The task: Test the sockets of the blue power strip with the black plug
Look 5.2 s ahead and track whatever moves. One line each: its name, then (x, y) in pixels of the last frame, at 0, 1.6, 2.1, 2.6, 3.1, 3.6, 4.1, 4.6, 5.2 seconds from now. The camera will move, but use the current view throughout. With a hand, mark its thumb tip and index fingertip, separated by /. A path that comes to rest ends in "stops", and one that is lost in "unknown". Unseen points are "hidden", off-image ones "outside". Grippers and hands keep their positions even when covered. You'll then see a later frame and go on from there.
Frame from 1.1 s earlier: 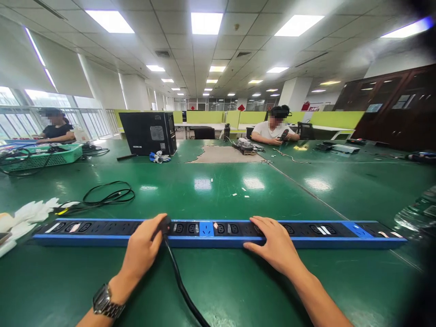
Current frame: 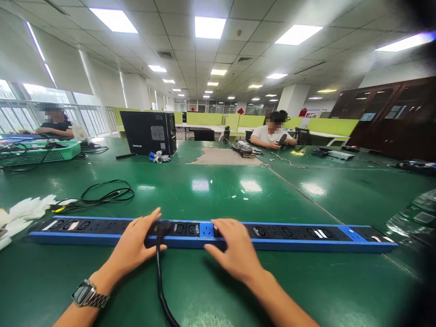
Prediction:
black power plug with cord: (162, 228) hidden (298, 223) (292, 225) (297, 209) (204, 227) (216, 215) (295, 221) (297, 222)
left hand: (163, 240)/(162, 210) (164, 239)/(158, 220) (168, 232)/(164, 214) (288, 235)/(288, 218) (285, 206)/(293, 196) (201, 230)/(208, 219) (198, 237)/(199, 205) (202, 237)/(201, 216) (243, 232)/(242, 219)

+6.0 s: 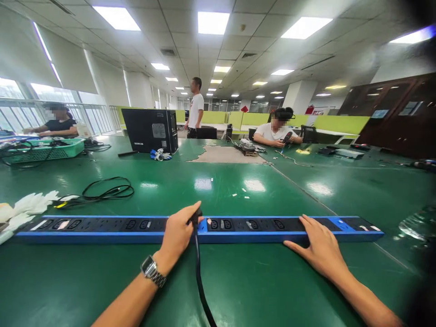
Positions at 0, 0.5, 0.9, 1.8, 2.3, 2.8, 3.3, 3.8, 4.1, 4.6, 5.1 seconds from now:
black power plug with cord: (196, 215) (200, 224) (248, 196) (298, 220) (298, 225) (292, 195) (239, 221) (243, 224) (242, 224) (302, 221) (304, 228)
left hand: (202, 217)/(206, 203) (203, 239)/(199, 204) (199, 238)/(193, 214) (200, 237)/(193, 215) (271, 232)/(268, 213) (278, 204)/(284, 191) (237, 224)/(244, 218) (240, 227)/(248, 218) (227, 240)/(228, 212) (224, 239)/(226, 217) (304, 237)/(295, 214)
right hand: (285, 238)/(296, 217) (236, 238)/(239, 213) (245, 201)/(245, 191) (296, 222)/(291, 215) (291, 231)/(295, 212) (285, 233)/(292, 216) (283, 235)/(291, 217) (278, 235)/(280, 217) (237, 227)/(237, 216) (296, 223)/(295, 216) (296, 237)/(300, 218)

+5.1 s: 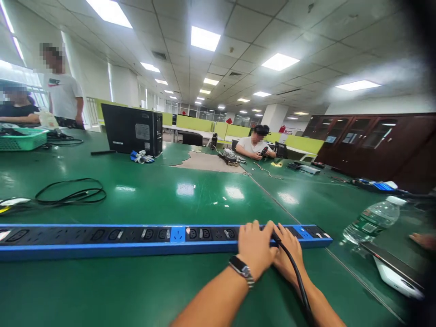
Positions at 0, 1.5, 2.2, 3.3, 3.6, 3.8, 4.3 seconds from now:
black power plug with cord: (274, 235) (220, 232) (182, 232) (220, 228) (218, 229) (219, 231) (182, 230)
left hand: (273, 245)/(267, 223) (208, 254)/(203, 212) (169, 251)/(170, 224) (218, 233)/(220, 224) (219, 235)/(218, 227) (211, 251)/(207, 215) (164, 250)/(164, 227)
right hand: (267, 244)/(272, 226) (229, 243)/(234, 221) (175, 233)/(180, 226) (225, 243)/(227, 224) (218, 240)/(221, 220) (217, 237)/(218, 223) (177, 232)/(179, 225)

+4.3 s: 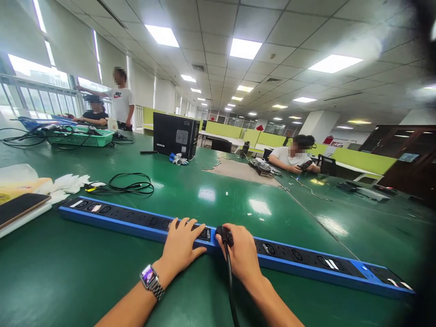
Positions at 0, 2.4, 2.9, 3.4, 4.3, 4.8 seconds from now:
black power plug with cord: (223, 233) (278, 173) (225, 229) (221, 230) (223, 231) (262, 241)
right hand: (220, 234)/(221, 228) (273, 170)/(271, 183) (223, 228)/(221, 224) (222, 234)/(218, 227) (271, 243)/(271, 232) (278, 247)/(275, 239)

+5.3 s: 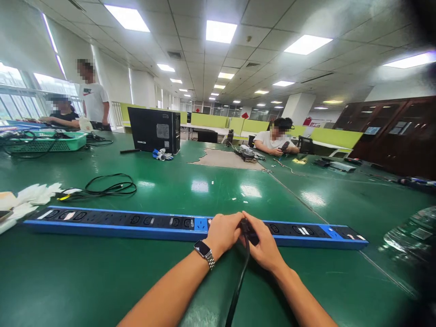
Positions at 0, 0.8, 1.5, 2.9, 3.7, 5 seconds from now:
black power plug with cord: (243, 224) (179, 219) (163, 217) (198, 212) (160, 219) (239, 222)
left hand: (240, 228)/(244, 220) (134, 209)/(138, 203) (138, 212)/(141, 209) (152, 235)/(154, 212) (159, 221)/(165, 211) (237, 226)/(243, 222)
right hand: (241, 235)/(242, 213) (181, 220)/(182, 212) (161, 220)/(160, 217) (191, 218)/(190, 208) (212, 244)/(215, 223) (243, 238)/(247, 222)

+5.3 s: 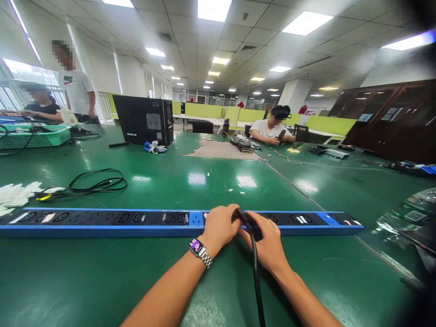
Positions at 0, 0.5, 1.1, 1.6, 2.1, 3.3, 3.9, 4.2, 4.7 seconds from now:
black power plug with cord: (238, 213) (239, 217) (197, 216) (198, 216) (241, 219) (199, 212) (221, 210) (240, 215) (244, 211)
left hand: (237, 219)/(239, 211) (208, 233)/(205, 200) (189, 231)/(187, 207) (195, 215)/(205, 206) (236, 219)/(244, 212) (188, 228)/(185, 212) (216, 214)/(223, 203) (237, 219)/(241, 213) (168, 231)/(167, 202)
right hand: (241, 229)/(245, 213) (239, 223)/(236, 211) (198, 221)/(193, 215) (252, 225)/(255, 213) (250, 227)/(251, 212) (195, 215)/(196, 213) (245, 236)/(257, 214) (245, 235)/(254, 215) (240, 215)/(239, 205)

